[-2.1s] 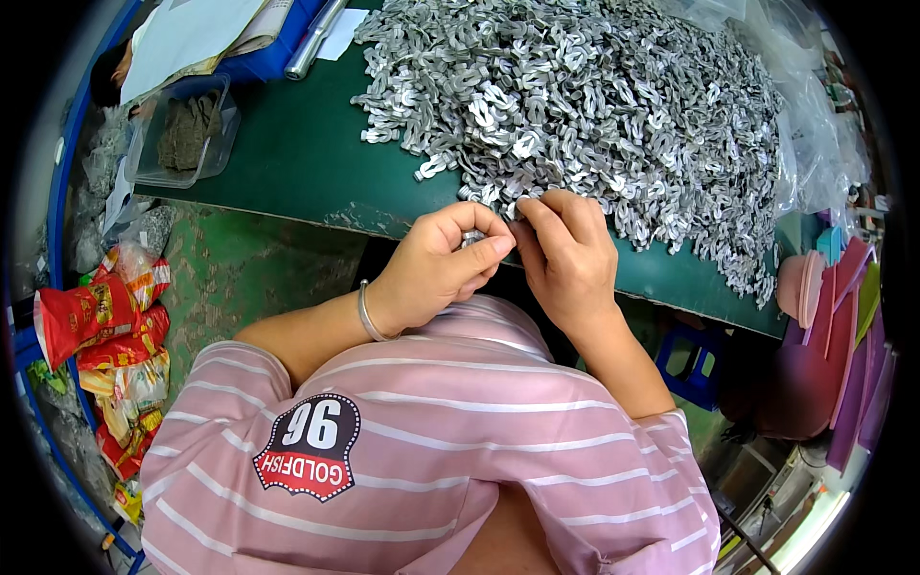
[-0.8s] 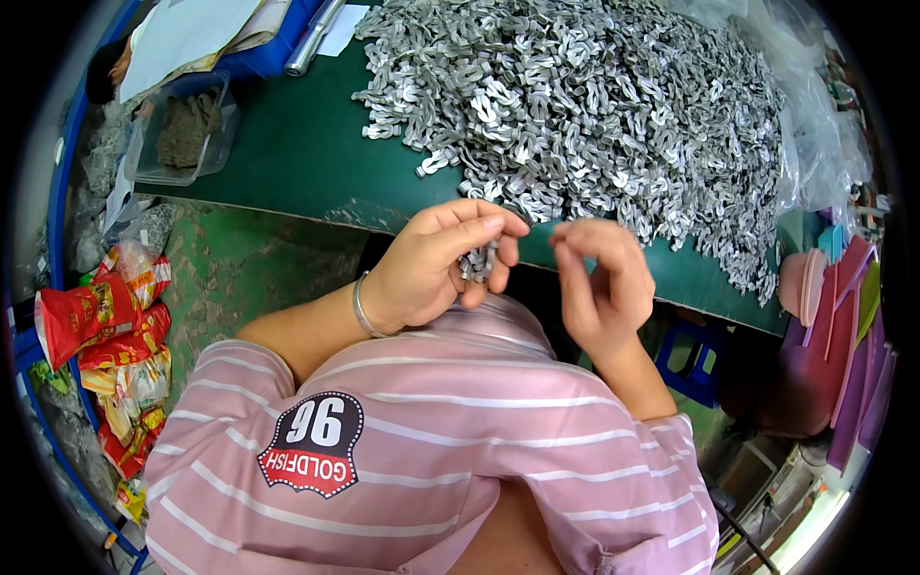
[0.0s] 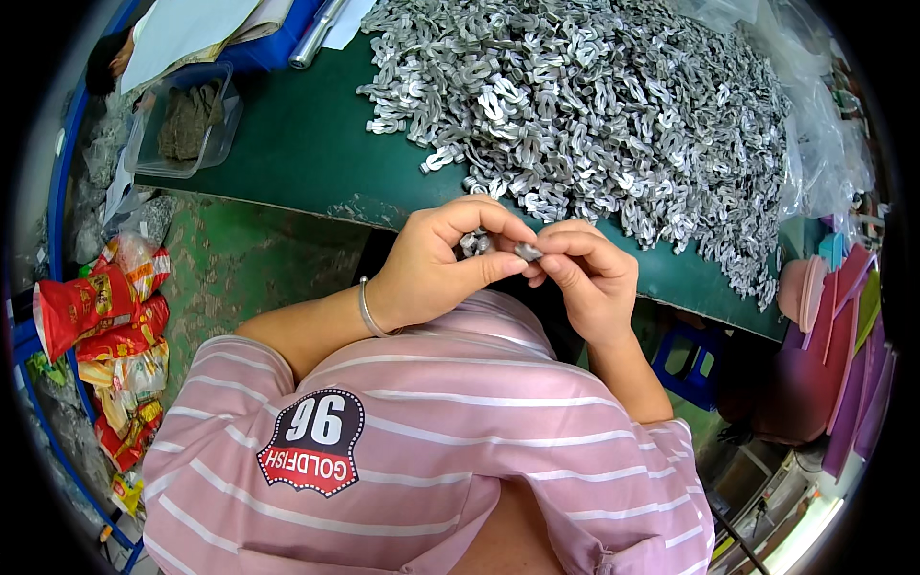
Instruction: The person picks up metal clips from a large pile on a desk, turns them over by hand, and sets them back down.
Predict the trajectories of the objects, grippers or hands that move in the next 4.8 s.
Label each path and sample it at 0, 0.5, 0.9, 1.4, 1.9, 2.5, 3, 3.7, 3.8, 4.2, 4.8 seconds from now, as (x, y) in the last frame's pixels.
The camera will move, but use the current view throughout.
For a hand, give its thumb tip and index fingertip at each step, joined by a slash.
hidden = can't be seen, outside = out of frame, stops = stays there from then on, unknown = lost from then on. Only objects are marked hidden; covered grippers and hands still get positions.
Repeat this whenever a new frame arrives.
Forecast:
handful of silver metal clips: (474, 243) (429, 222) (388, 203) (431, 195) (435, 194) (446, 210) (520, 244) (498, 204) (492, 203) (517, 25) hidden
silver metal clip: (528, 252) (484, 229) hidden hidden hidden hidden hidden hidden hidden hidden hidden
silver metal clip: hidden hidden (492, 215) (721, 219) hidden hidden hidden hidden hidden hidden hidden
silver metal clip: hidden hidden hidden hidden hidden (628, 216) (578, 256) hidden hidden hidden hidden
left hand: (517, 263)/(520, 238) (454, 215)/(471, 202) (399, 149)/(411, 151) (459, 199)/(457, 196) (468, 197)/(469, 199) (487, 213)/(495, 211) (565, 274)/(565, 248) (537, 201)/(543, 203) (531, 201)/(542, 204) outside outside
right hand: (542, 262)/(540, 246) (541, 255)/(552, 242) (492, 228)/(508, 212) (716, 243)/(725, 243) (772, 298)/(773, 301) (628, 230)/(638, 225) (579, 252)/(588, 242) outside outside (728, 120)/(723, 107) (642, 74)/(638, 59)

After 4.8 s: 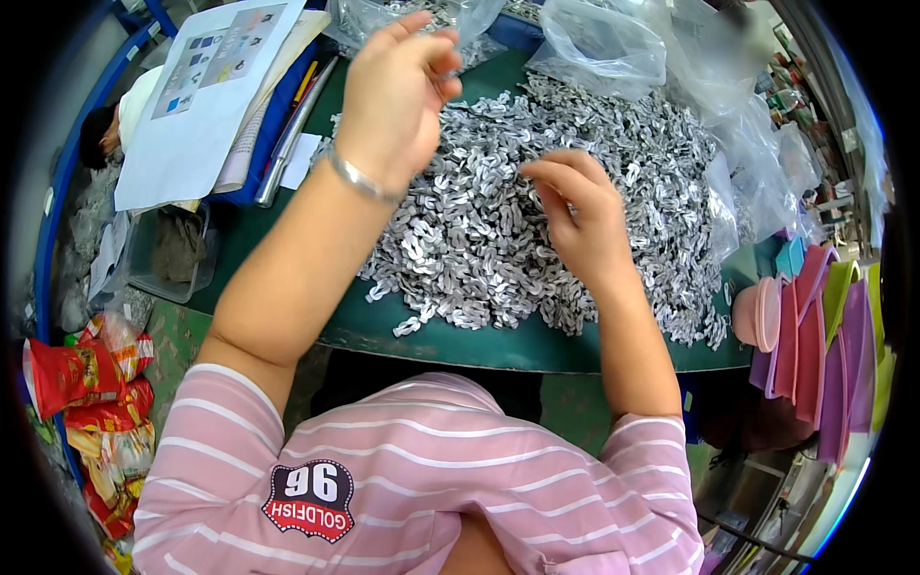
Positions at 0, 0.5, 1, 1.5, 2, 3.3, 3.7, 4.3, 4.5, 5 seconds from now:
silver metal clip: hidden (492, 237) (503, 275) (504, 266) hidden hidden hidden hidden hidden hidden
silver metal clip: hidden hidden hidden hidden hidden hidden (556, 192) (533, 213) (535, 222) hidden
left hand: (426, 39)/(425, 24) (477, 245)/(481, 228) (493, 280)/(494, 266) (483, 248)/(500, 251) (490, 249)/(496, 252) (508, 234)/(514, 244) (521, 224)/(523, 197) (506, 208)/(515, 206) (504, 211)/(523, 215) (503, 224)/(507, 235)
right hand: (544, 184)/(538, 172) (514, 247)/(520, 236) (512, 283)/(512, 271) (509, 286)/(532, 263) (567, 209)/(570, 195) (560, 184)/(572, 169) (555, 204)/(549, 194) (538, 229)/(566, 183) (542, 235)/(584, 191) (559, 190)/(568, 182)

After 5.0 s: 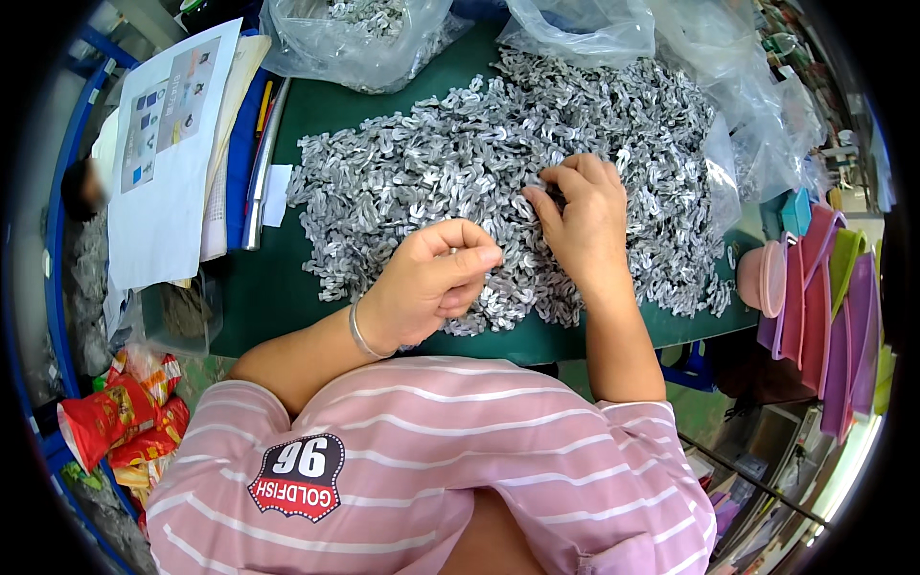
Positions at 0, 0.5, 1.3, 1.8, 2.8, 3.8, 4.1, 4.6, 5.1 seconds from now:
silver metal clip: hidden hidden hidden hidden hidden hidden hidden (545, 193) (512, 248)
left hand: (484, 248)/(489, 258) (493, 247)/(494, 236) (480, 235)/(498, 240) (482, 253)/(485, 249) (490, 250)/(501, 249) (501, 272)/(503, 265) (500, 272)/(500, 264) (501, 271)/(500, 258) (491, 261)/(493, 243)
right hand: (544, 188)/(552, 179) (519, 247)/(524, 228) (534, 268)/(544, 267) (532, 217)/(539, 210) (520, 269)/(533, 253) (544, 202)/(555, 188) (554, 199)/(559, 193) (554, 198)/(556, 194) (527, 254)/(526, 242)

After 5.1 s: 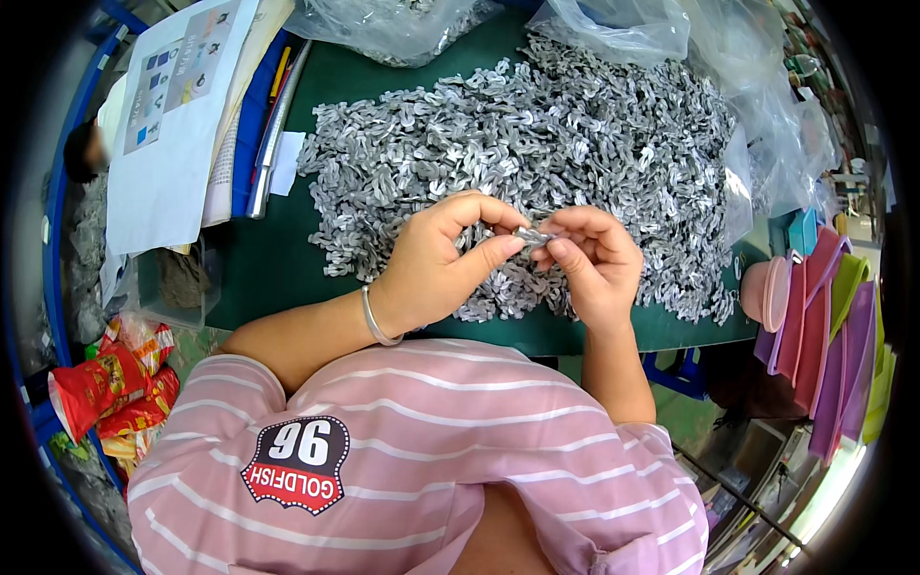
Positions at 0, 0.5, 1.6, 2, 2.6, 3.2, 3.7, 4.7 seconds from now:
silver metal clip: hidden hidden hidden hidden hidden (536, 231) (528, 265) (467, 243)
left hand: (513, 247)/(516, 228) (519, 267)/(526, 241) (493, 219)/(496, 195) (475, 166)/(493, 148) (470, 23)/outside (520, 239)/(530, 203) (513, 277)/(519, 253) (512, 249)/(509, 261)
right hand: (549, 244)/(549, 231) (540, 262)/(561, 224) (589, 159)/(604, 156) (665, 78)/(672, 73) (599, 193)/(609, 195) (559, 240)/(569, 229) (544, 272)/(544, 265) (584, 233)/(592, 220)

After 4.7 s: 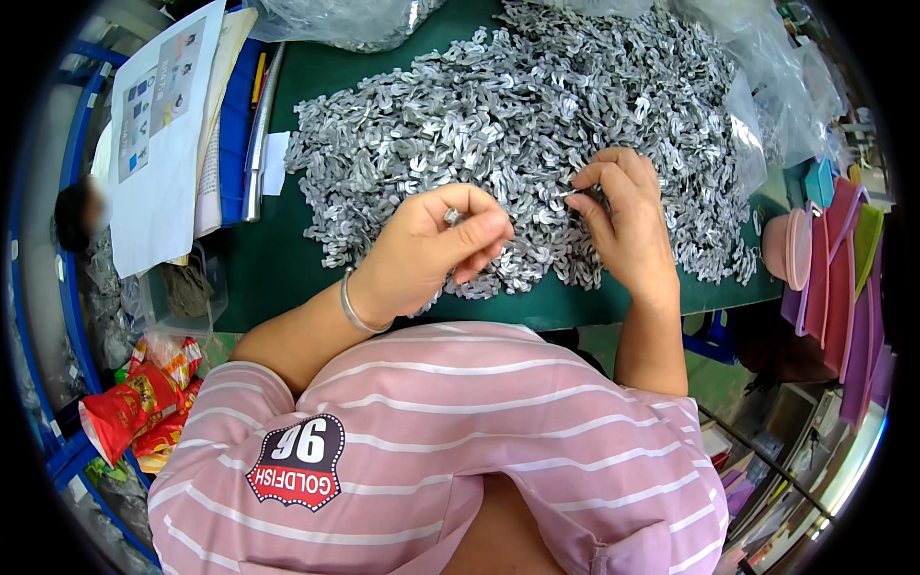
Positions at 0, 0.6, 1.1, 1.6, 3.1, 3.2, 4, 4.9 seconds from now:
silver metal clip: (453, 217) (474, 215) (484, 224) hidden hidden hidden hidden hidden
silver metal clip: (571, 194) (558, 186) (526, 222) (534, 226) hidden hidden hidden hidden
left hand: (501, 218)/(500, 232) (513, 233)/(509, 217) (517, 252)/(512, 219) (507, 227)/(513, 214) (506, 214)/(510, 206) (506, 208)/(516, 202) (509, 217)/(511, 201) (488, 188)/(507, 192)
right hand: (583, 195)/(589, 180) (568, 194)/(574, 186) (536, 226)/(544, 217) (539, 240)/(586, 198) (544, 232)/(586, 206) (540, 236)/(581, 215) (555, 216)/(558, 207) (560, 232)/(571, 223)

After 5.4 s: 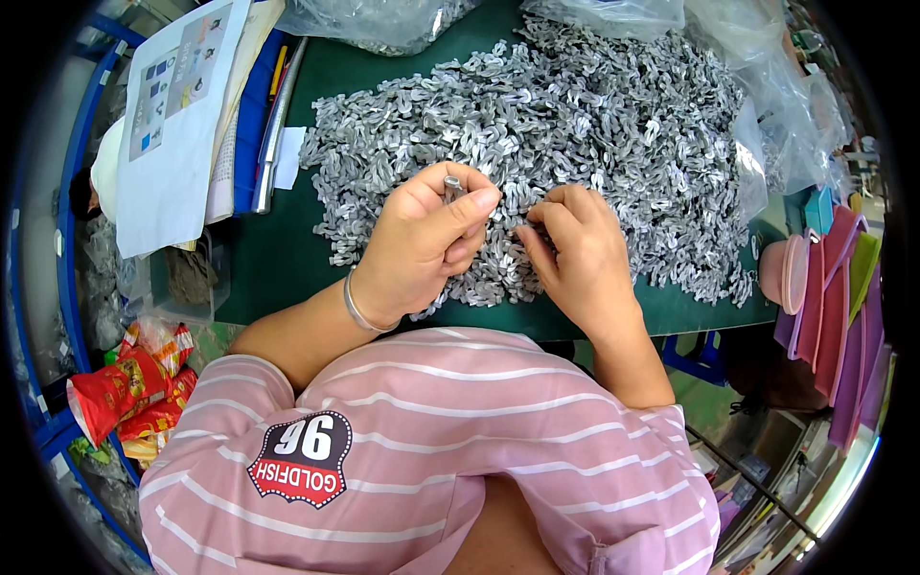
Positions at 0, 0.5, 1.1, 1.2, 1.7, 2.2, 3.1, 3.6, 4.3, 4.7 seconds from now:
silver metal clip: hidden hidden hidden hidden hidden hidden hidden (536, 235) (533, 237) (502, 237)
left hand: (488, 193)/(489, 193) (525, 243)/(527, 225) (514, 228)/(529, 218) (517, 228)/(532, 223) (516, 240)/(522, 217) (518, 250)/(521, 228) (491, 206)/(489, 202) (517, 254)/(514, 243) (508, 237)/(515, 226) (492, 216)/(513, 207)
right hand: (533, 228)/(542, 220) (554, 230)/(548, 217) (544, 255)/(605, 212) (544, 255)/(604, 213) (548, 236)/(561, 218) (545, 239)/(552, 228) (544, 231)/(552, 223) (544, 231)/(537, 222) (542, 255)/(562, 238) (536, 264)/(563, 256)

